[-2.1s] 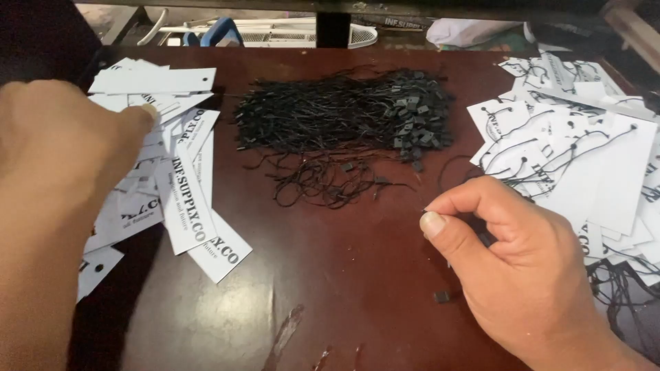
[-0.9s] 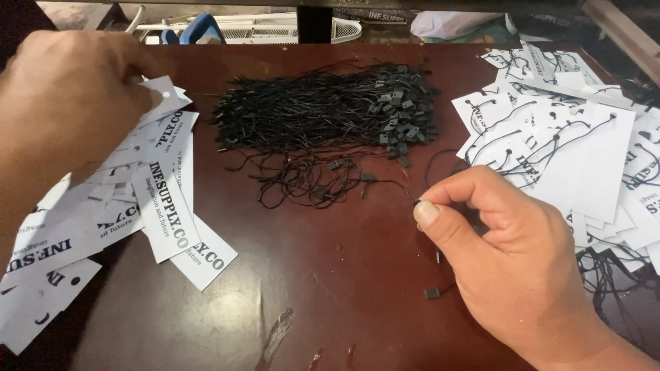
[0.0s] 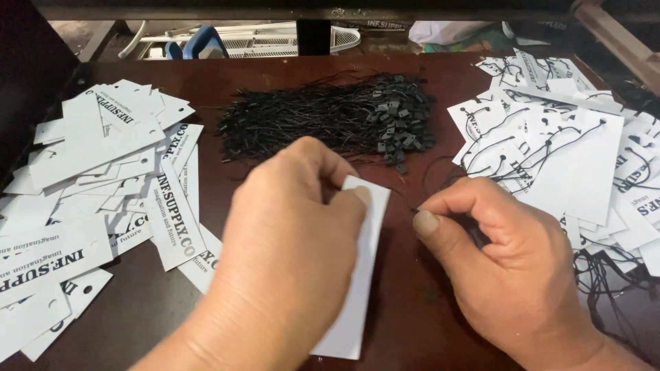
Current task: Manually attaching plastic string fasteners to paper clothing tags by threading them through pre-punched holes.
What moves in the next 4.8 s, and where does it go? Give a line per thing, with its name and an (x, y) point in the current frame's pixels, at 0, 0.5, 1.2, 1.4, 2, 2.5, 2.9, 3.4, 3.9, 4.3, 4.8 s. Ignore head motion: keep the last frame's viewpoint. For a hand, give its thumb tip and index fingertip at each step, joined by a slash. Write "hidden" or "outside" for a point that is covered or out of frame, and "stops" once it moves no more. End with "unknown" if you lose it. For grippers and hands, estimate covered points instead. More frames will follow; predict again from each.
white paper clothing tag: (356, 270) (416, 252) (437, 264) (432, 272) (422, 284) (410, 285) (413, 285) (451, 288) (435, 248) (447, 216) (443, 191)
black string fastener: (423, 214) (442, 227) (449, 213) (445, 218) (441, 225) (438, 229) (441, 226) (432, 208) (407, 182) (411, 155) (377, 142)
left hand: (355, 194)/(351, 205) (408, 174)/(402, 196) (431, 201)/(441, 206) (433, 208)/(444, 208) (419, 214)/(422, 212) (420, 211)/(426, 216) (419, 211)/(415, 224) (422, 219)/(411, 219) (372, 181)/(378, 195) (334, 152)/(334, 160) (265, 117)/(259, 125)
right hand: (425, 219)/(431, 222) (447, 200)/(445, 201) (442, 203)/(447, 212) (441, 205)/(446, 214) (430, 209)/(435, 231) (431, 215)/(436, 235) (428, 211)/(436, 239) (441, 213)/(422, 231) (426, 224)/(421, 230) (438, 202)/(468, 134) (449, 200)/(451, 152)

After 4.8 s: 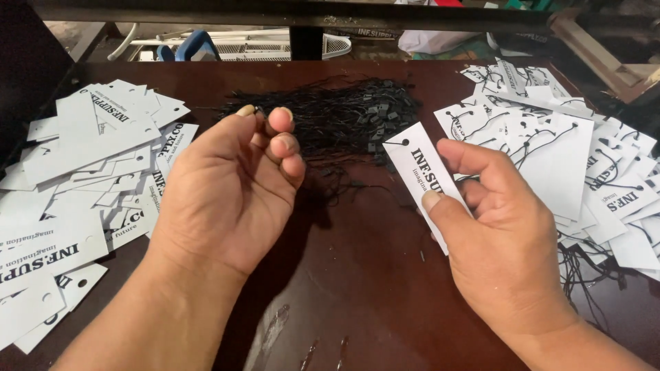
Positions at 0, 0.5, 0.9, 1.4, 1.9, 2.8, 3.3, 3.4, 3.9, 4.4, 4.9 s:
white paper clothing tag: (428, 188) (471, 165) (545, 155) (565, 157) (566, 167) stops
black string fastener: (366, 141) (434, 132) (477, 141) (504, 135) (514, 134) (514, 134) (514, 134) (514, 134) hidden hidden hidden
black string fastener: hidden hidden hidden hidden (368, 186) (373, 181) (375, 180) (378, 180) (395, 161) (400, 156) (401, 151)
left hand: (260, 117)/(254, 124) (260, 122)/(256, 127) (368, 180)/(373, 186) (270, 140)/(278, 120) (300, 154)/(314, 150) (310, 169)/(326, 169) (310, 171)/(330, 168) (311, 168)/(331, 166) (326, 172)/(338, 171) (389, 164)/(397, 160) (326, 135)/(333, 139)
right hand: (434, 196)/(436, 152) (471, 173)/(473, 159) (538, 160)/(544, 133) (554, 153)/(576, 115) (419, 165)/(401, 156) (394, 168)/(398, 177) (388, 164)/(404, 181) (391, 160)/(406, 182) (408, 157)/(405, 154) (412, 163)/(412, 156) (468, 173)/(454, 162)

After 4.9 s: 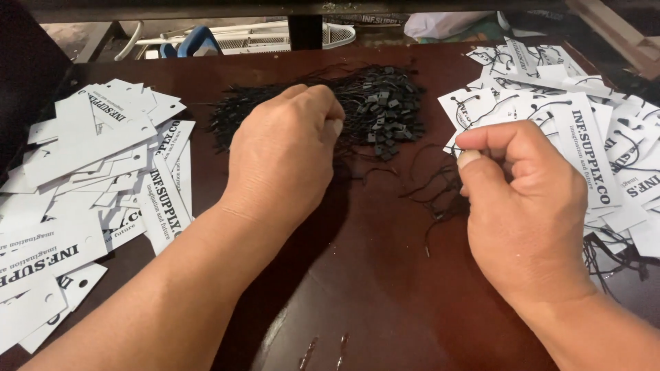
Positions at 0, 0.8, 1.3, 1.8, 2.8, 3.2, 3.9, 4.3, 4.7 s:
black string fastener: (402, 139) (387, 136) (379, 138) (384, 175) (380, 169) (377, 187) (373, 173) (370, 182) (368, 190)
left hand: (324, 125)/(332, 130) (284, 123)/(288, 126) (295, 110)/(279, 124) (327, 125)/(323, 139) (372, 151)/(374, 162) (383, 151)/(379, 139) (355, 169)/(365, 158) (360, 166)/(381, 135) (358, 177)/(384, 140)
right hand: (474, 159)/(460, 149) (493, 151)/(481, 142) (460, 161)/(458, 150) (430, 176)/(417, 169) (387, 175)/(385, 178) (372, 194)/(368, 190) (389, 176)/(387, 185) (373, 189)/(376, 184) (368, 198)/(368, 194)

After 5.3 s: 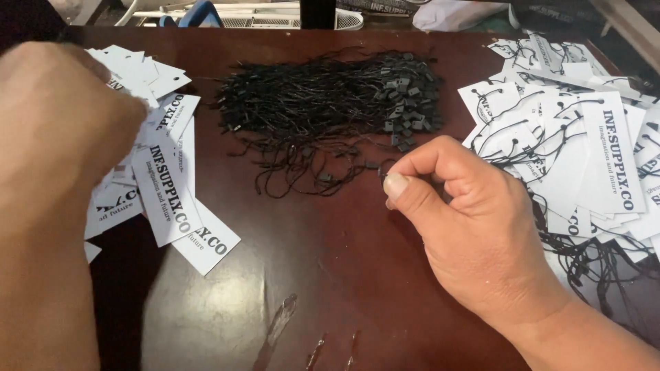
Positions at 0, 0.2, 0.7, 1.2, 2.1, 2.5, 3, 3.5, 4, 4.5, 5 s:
white paper clothing tag: (128, 105) (136, 102) (180, 104) (322, 170) (418, 169) (403, 194) (408, 205) (406, 208) (426, 226) (426, 229) (428, 217)
black string fastener: (386, 180) (385, 182) (386, 179) (393, 174) (438, 164) (438, 166) (433, 163) (432, 158) (431, 154) (419, 158) (409, 150)
left hand: (137, 112)/(110, 88) (148, 111)/(98, 114) (180, 91)/(176, 81) (318, 149)/(335, 137) (403, 177)/(439, 162) (398, 180)/(442, 152) (389, 186)/(428, 172) (398, 177)/(415, 197) (426, 145)/(421, 167) (414, 153)/(404, 169) (390, 140)/(382, 160)
right hand: (397, 180)/(398, 193) (396, 182)/(396, 194) (399, 178)/(398, 189) (414, 168)/(413, 179) (447, 155)/(441, 166) (448, 150)/(445, 162) (440, 152)/(440, 159) (438, 150)/(438, 163) (426, 150)/(423, 171) (425, 157)/(407, 172) (411, 178)/(405, 177)

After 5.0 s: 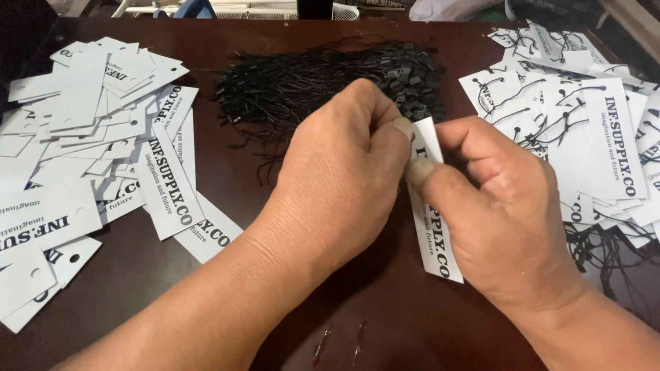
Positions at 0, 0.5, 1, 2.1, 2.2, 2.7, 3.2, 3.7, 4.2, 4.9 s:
white paper clothing tag: (435, 202) (454, 172) (521, 155) (563, 154) stops
black string fastener: (415, 136) (420, 121) (475, 145) (530, 134) (530, 134) (530, 134) (530, 134) (530, 134) (530, 134) hidden
black string fastener: hidden hidden hidden (338, 169) (338, 169) (328, 172) (337, 167) (368, 142) (366, 137) (380, 134)
left hand: (395, 126)/(386, 147) (343, 109)/(355, 127) (426, 202)/(414, 220) (262, 65)/(269, 62) (246, 47)/(263, 48) (232, 51)/(240, 48) (314, 75)/(313, 89) (354, 153)/(379, 125) (352, 134)/(349, 146) (363, 143)/(369, 152)
right hand: (415, 165)/(409, 165) (464, 138)/(496, 102) (529, 141)/(519, 109) (388, 174)/(370, 168) (371, 180)/(350, 162) (333, 169)/(345, 173) (349, 167)/(352, 174) (385, 136)/(372, 137) (382, 141)/(375, 134) (389, 134)/(397, 127)

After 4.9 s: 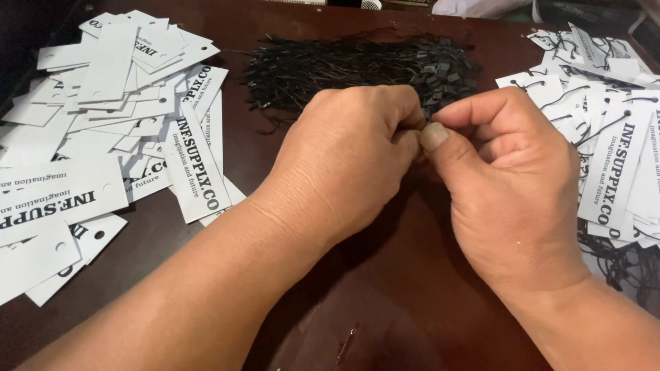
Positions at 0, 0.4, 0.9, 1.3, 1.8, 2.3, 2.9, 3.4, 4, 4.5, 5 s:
white paper clothing tag: (108, 64) (108, 64) (108, 64) (108, 64) (108, 64) (108, 64) (108, 64) (108, 64) (108, 64) (118, 37) (137, 43)
black string fastener: (424, 129) (432, 121) (453, 124) (447, 110) (447, 118) (447, 160) (444, 157) (450, 169) stops
left hand: (403, 137)/(407, 147) (391, 120)/(391, 130) (381, 124)/(387, 129) (343, 92)/(354, 93) (353, 81)/(359, 82) (443, 142)/(466, 101) (427, 143)/(442, 115) (444, 146)/(463, 119) (240, 40)/(237, 48) (114, 84)/(96, 81) (96, 67)/(78, 48)
right hand: (430, 130)/(441, 123) (461, 122)/(468, 112) (512, 130)/(515, 122) (532, 129)/(535, 116) (519, 154)/(500, 142) (453, 170)/(438, 159) (451, 156)/(458, 131) (442, 172)/(449, 173) (464, 158)/(459, 173) (459, 162)/(458, 175) (457, 162)/(455, 174)

